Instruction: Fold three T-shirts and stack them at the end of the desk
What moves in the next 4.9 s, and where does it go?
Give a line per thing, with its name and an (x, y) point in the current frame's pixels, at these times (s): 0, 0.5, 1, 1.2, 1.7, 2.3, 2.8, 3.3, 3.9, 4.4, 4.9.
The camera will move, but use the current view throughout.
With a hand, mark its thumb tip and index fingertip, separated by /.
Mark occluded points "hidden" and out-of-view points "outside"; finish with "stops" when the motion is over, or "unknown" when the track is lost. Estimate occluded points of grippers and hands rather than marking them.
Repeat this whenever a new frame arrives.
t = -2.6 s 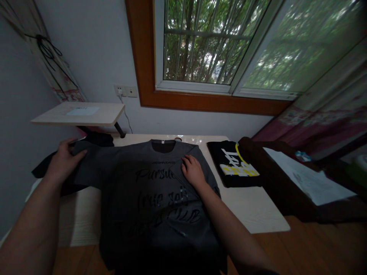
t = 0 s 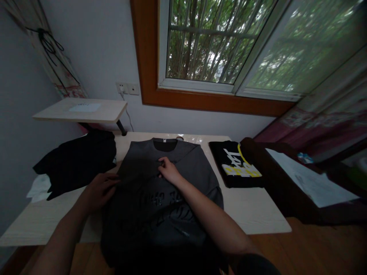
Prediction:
dark gray T-shirt with black lettering: (163, 202) (163, 202) (162, 203) (162, 201) (164, 199) (167, 189) (167, 190) (166, 189) (165, 187) (164, 184) (165, 182)
left hand: (114, 188)/(120, 182) (130, 152)/(128, 146) (128, 148)/(128, 144) (128, 147)/(127, 143) (131, 146)/(130, 140) (135, 133)/(134, 129) (134, 142)/(131, 135) (130, 144)/(130, 139) (130, 144)/(128, 139) (128, 144)/(128, 139) (129, 141)/(127, 138)
right hand: (159, 169)/(158, 162) (144, 182)/(140, 173) (141, 184)/(135, 184) (159, 171)/(154, 171) (199, 150)/(200, 143) (204, 135)/(204, 131) (202, 145)/(202, 141) (205, 146)/(202, 146) (203, 146)/(202, 143) (205, 148)/(202, 146) (204, 144)/(202, 143)

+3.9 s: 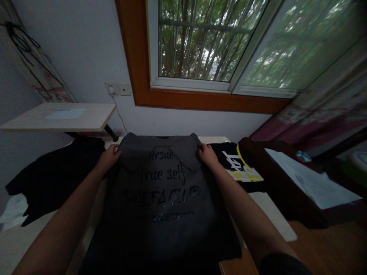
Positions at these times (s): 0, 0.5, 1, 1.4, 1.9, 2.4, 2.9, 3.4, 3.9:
dark gray T-shirt with black lettering: (162, 197) (161, 194) (161, 192) (160, 192) (159, 189) (159, 191) (157, 194) stops
left hand: (121, 151)/(119, 146) (119, 152)/(119, 146) (119, 148)/(118, 144) (116, 152)/(119, 150) (117, 147)/(120, 146) (110, 168)/(105, 159) (104, 179)/(104, 169) (157, 183)/(155, 170) (118, 196)/(120, 181)
right hand: (200, 149)/(200, 146) (203, 152)/(200, 150) (201, 148)/(199, 146) (202, 152)/(201, 151) (202, 147)/(200, 145) (205, 160)/(206, 153) (211, 169)/(206, 164) (161, 177)/(163, 165) (202, 177)/(203, 168)

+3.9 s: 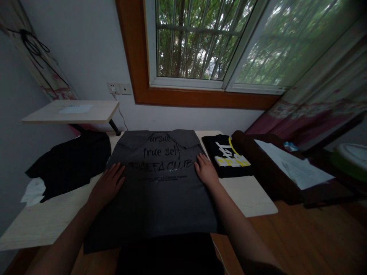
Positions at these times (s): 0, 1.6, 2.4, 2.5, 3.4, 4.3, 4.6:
left hand: (123, 179)/(125, 168) (95, 199)/(100, 189) (141, 171)/(143, 162) (128, 174)/(131, 166) (105, 178)/(104, 172) (103, 186)/(101, 180) (101, 190)/(100, 180)
right hand: (197, 164)/(198, 156) (198, 165)/(198, 158) (187, 165)/(187, 158) (198, 168)/(196, 161) (210, 173)/(208, 166) (211, 177)/(212, 170) (214, 180)/(214, 173)

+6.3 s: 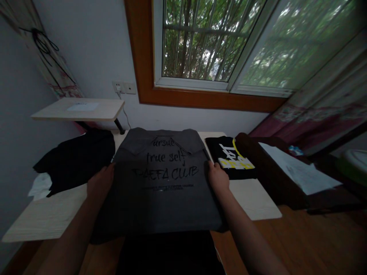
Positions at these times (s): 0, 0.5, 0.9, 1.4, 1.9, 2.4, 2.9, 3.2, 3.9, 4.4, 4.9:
dark gray T-shirt with black lettering: (161, 181) (161, 184) (162, 188) (162, 190) (162, 193) (163, 189) stops
left hand: (113, 171)/(114, 164) (108, 184)/(111, 176) (104, 192)/(106, 186) (107, 183)/(110, 175) (105, 190)/(108, 182) (147, 153)/(146, 146) (153, 142)/(150, 136) (153, 139)/(150, 133) (153, 139)/(149, 133) (152, 139)/(150, 133) (148, 148)/(149, 143)
right hand: (211, 169)/(209, 164) (217, 180)/(214, 172) (221, 187)/(218, 179) (220, 181)/(217, 173) (223, 185)/(222, 182) (184, 153)/(181, 148) (173, 143)/(173, 137) (174, 141)/(175, 136) (181, 138)/(181, 134) (187, 142)/(190, 138) (186, 147)/(191, 140)

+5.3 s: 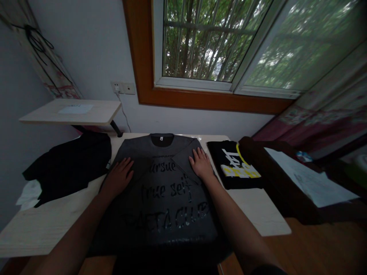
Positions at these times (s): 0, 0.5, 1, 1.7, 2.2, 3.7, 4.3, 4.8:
dark gray T-shirt with black lettering: (161, 196) (159, 197) (160, 196) (162, 193) (161, 192) (160, 187) stops
left hand: (132, 172)/(134, 162) (121, 156)/(123, 154) (123, 152)/(126, 152) (125, 139)/(127, 139) (123, 154)/(124, 148) (116, 154)/(118, 149) (157, 167)/(159, 158) (135, 183)/(138, 171)
right hand: (190, 158)/(194, 150) (200, 151)/(199, 149) (200, 150)/(198, 150) (200, 141)/(199, 142) (202, 152)/(200, 151) (206, 154)/(202, 148) (176, 165)/(177, 155) (206, 178)/(202, 169)

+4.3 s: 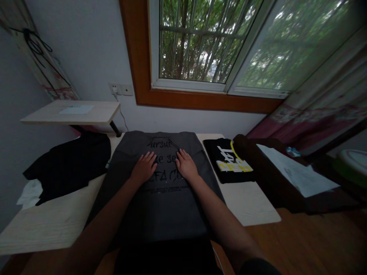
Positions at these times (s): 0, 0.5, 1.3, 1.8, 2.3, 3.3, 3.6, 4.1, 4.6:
dark gray T-shirt with black lettering: (158, 186) (158, 186) (158, 187) (147, 187) stops
left hand: (156, 164)/(158, 156) (135, 179)/(138, 168) (119, 187)/(121, 177) (119, 186)/(121, 176) (119, 186)/(122, 177) (142, 196)/(145, 182) (137, 210)/(144, 202) (132, 180)/(135, 173) (112, 175)/(107, 166)
right hand: (174, 161)/(175, 152) (202, 173)/(198, 165) (215, 192)/(214, 181) (167, 179)/(162, 170) (170, 167)/(165, 166) (182, 167)/(180, 163) (183, 169)/(179, 165) (183, 167)/(180, 160) (179, 174)/(177, 168)

